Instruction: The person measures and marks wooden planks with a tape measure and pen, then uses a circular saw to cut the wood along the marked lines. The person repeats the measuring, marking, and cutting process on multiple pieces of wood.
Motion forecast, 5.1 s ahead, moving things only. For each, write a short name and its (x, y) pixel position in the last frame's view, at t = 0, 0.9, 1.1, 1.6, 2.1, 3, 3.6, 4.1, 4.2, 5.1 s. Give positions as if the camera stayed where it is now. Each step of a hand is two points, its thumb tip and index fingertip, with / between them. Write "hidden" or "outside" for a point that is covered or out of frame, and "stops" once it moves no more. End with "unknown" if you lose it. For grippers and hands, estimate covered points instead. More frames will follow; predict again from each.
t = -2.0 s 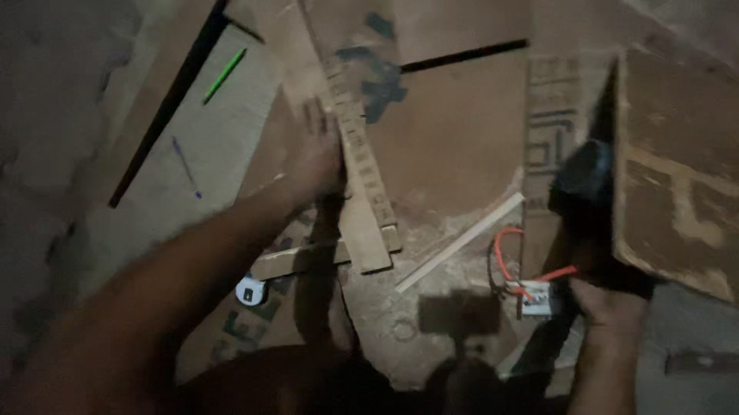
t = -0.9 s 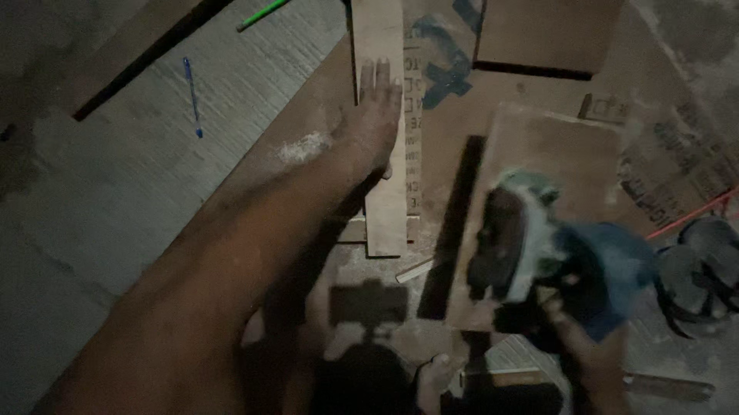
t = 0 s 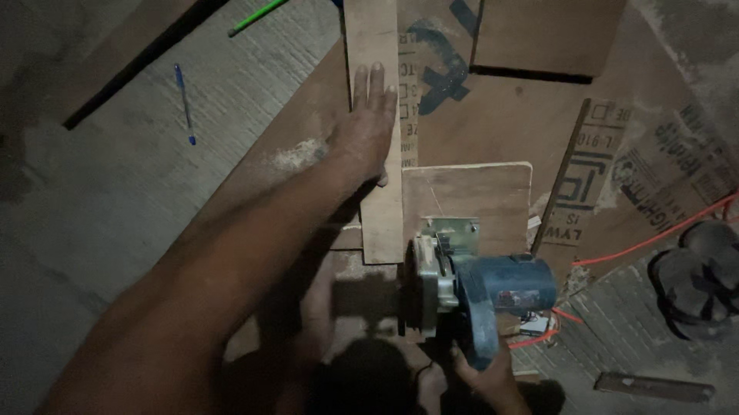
blue circular saw with plywood base: (471, 277) (473, 262) (471, 255) (469, 241) (476, 203) (482, 168) (486, 148) (494, 119) (496, 111) (504, 50)
right hand: (456, 352)/(470, 329) (455, 338)/(463, 320) (454, 329)/(464, 311) (451, 317)/(466, 291) (456, 275)/(469, 248) (459, 238)/(475, 219) (462, 216)/(481, 197) (467, 186)/(488, 166) (468, 179)/(490, 161) (478, 113)/(500, 82)

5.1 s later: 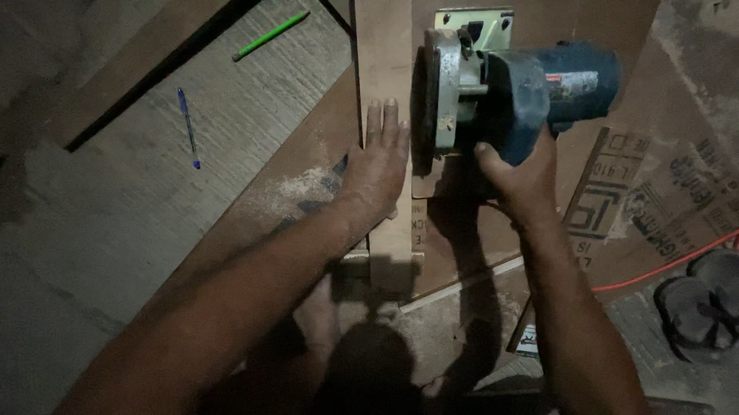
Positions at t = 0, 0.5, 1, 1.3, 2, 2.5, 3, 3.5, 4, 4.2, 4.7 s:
blue circular saw with plywood base: (506, 86) (509, 55) (584, 91) (711, 214) (713, 323) outside outside stops
left hand: (386, 210)/(402, 122) (389, 209)/(403, 121) (391, 202)/(402, 121) (393, 209)/(401, 120) (393, 204)/(411, 115) (398, 209)/(410, 117) (393, 204)/(406, 109) (394, 195)/(408, 107) (395, 202)/(409, 111) (393, 203)/(408, 112) (394, 192)/(408, 110)
right hand: (482, 148)/(502, 117) (483, 114)/(509, 74) (550, 147)/(576, 110) (689, 298)/(687, 274) (609, 319)/(611, 295) (609, 332)/(602, 312) (424, 253)/(436, 233) (420, 251)/(423, 232) (423, 254)/(428, 236) stops

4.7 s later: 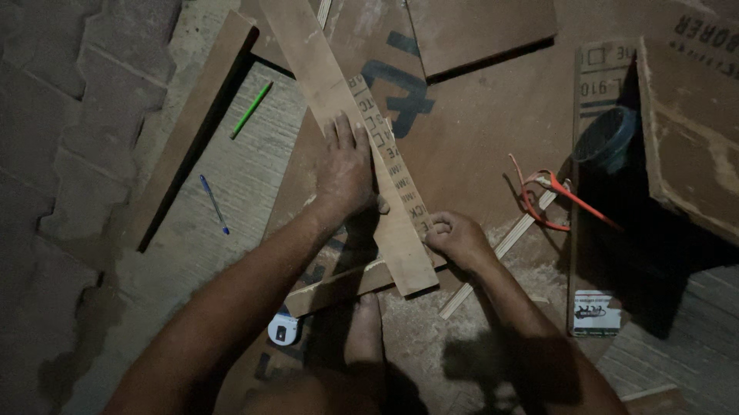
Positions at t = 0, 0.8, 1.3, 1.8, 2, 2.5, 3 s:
blue circular saw with plywood base: (664, 169) (664, 169) (664, 169) (664, 169) (664, 169) (679, 188) (671, 255)
left hand: (376, 193)/(355, 122) (384, 207)/(354, 121) (383, 209)/(354, 121) (383, 206)/(356, 124) (388, 203)/(363, 123) (389, 207)/(359, 128) (384, 192)/(358, 129)
right hand: (427, 237)/(427, 224) (424, 235)/(427, 221) (424, 235)/(428, 219) (505, 246)/(499, 237) (651, 279)/(620, 264) (660, 218)/(644, 197) (717, 294)/(729, 271)

